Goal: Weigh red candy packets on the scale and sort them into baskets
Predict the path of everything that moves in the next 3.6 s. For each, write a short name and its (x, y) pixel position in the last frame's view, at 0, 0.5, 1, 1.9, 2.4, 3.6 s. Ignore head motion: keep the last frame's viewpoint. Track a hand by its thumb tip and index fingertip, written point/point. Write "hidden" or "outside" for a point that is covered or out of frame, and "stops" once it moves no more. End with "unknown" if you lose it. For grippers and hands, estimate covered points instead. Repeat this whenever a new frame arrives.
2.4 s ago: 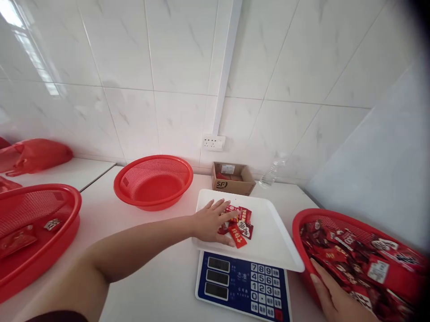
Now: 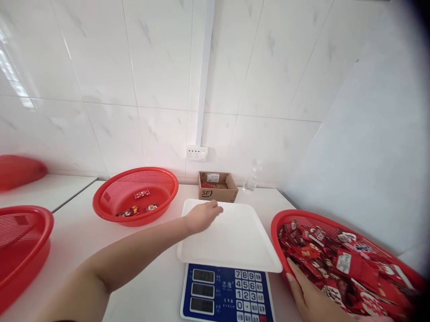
right hand: (294, 275)/(288, 258) (294, 273)/(287, 259) (295, 258)/(289, 236) (228, 228)/(226, 207) (315, 258)/(314, 244) unknown

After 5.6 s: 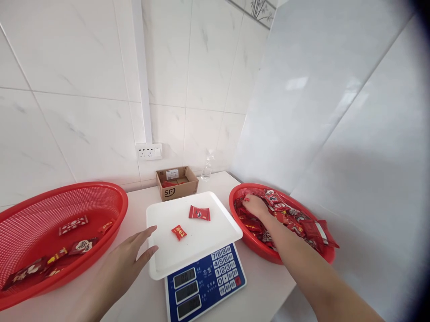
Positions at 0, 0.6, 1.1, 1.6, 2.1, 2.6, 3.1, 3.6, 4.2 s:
red candy packet with yellow characters: hidden hidden hidden hidden hidden hidden hidden (216, 222) (206, 234)
red and white candy packet: hidden hidden hidden hidden hidden hidden (264, 220) (232, 234) (180, 218)
left hand: (153, 244)/(154, 228) (155, 246)/(157, 229) (154, 247)/(156, 230) (155, 246)/(157, 230) (156, 247)/(156, 230) (156, 248)/(157, 230) (155, 249)/(158, 230) (155, 252)/(158, 231) (152, 252)/(156, 230)
right hand: (245, 202)/(244, 204) (245, 186)/(244, 188) (202, 203)/(203, 207) (250, 189)/(250, 186) (261, 220)/(251, 208) unknown

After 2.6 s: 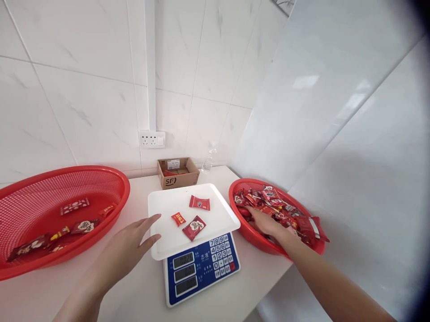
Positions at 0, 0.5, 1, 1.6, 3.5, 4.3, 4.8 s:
red candy packet with yellow characters: hidden hidden (217, 211) (207, 222) stops
red and white candy packet: hidden (261, 213) (231, 223) (183, 204) stops

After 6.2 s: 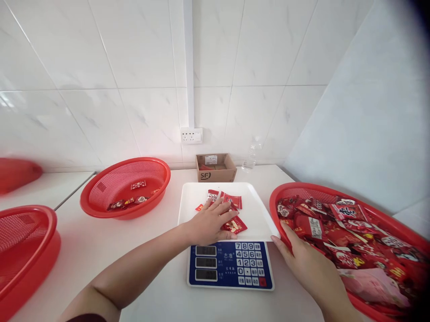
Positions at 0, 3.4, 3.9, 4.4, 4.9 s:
red plastic mesh basket: (126, 187) hidden (10, 268) stops
red plastic mesh basket: (22, 252) hidden (125, 188) (142, 189) (143, 187)

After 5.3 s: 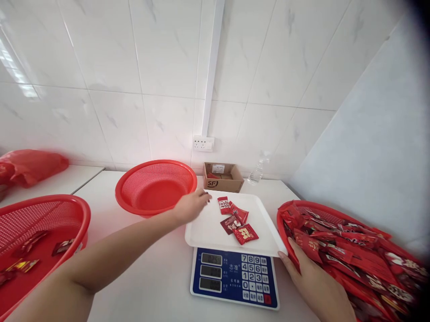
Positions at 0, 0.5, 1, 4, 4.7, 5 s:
red candy packet with yellow characters: (245, 233) (245, 233) (257, 230) hidden hidden hidden
left hand: (205, 202)/(210, 199) (218, 210)/(216, 192) (262, 243)/(253, 224) unknown
right hand: (285, 249)/(289, 240) (286, 249)/(289, 239) (286, 250)/(289, 239) (291, 236)/(285, 219) (331, 237)/(319, 227) (335, 221)/(328, 222)

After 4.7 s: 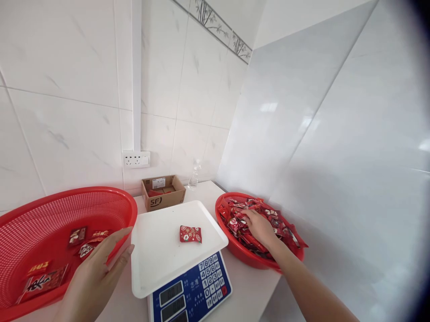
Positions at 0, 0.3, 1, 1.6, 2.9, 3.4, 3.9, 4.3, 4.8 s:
red candy packet with gold and white pattern: (190, 234) (190, 234) (151, 259) (167, 250) stops
red candy packet with black and white characters: hidden (240, 209) (187, 236) (187, 236) (187, 236) (187, 236) (185, 233) (187, 229) (234, 222)
crimson candy packet with pink pattern: hidden hidden hidden (240, 231) (209, 243) (185, 254) stops
right hand: (247, 216)/(240, 212) (247, 205)/(244, 207) (201, 224)/(199, 214) (241, 235)/(240, 224) (206, 248)/(204, 238) (188, 247)/(182, 240) (185, 246)/(181, 229) (187, 242)/(182, 229) (237, 227)/(232, 218)

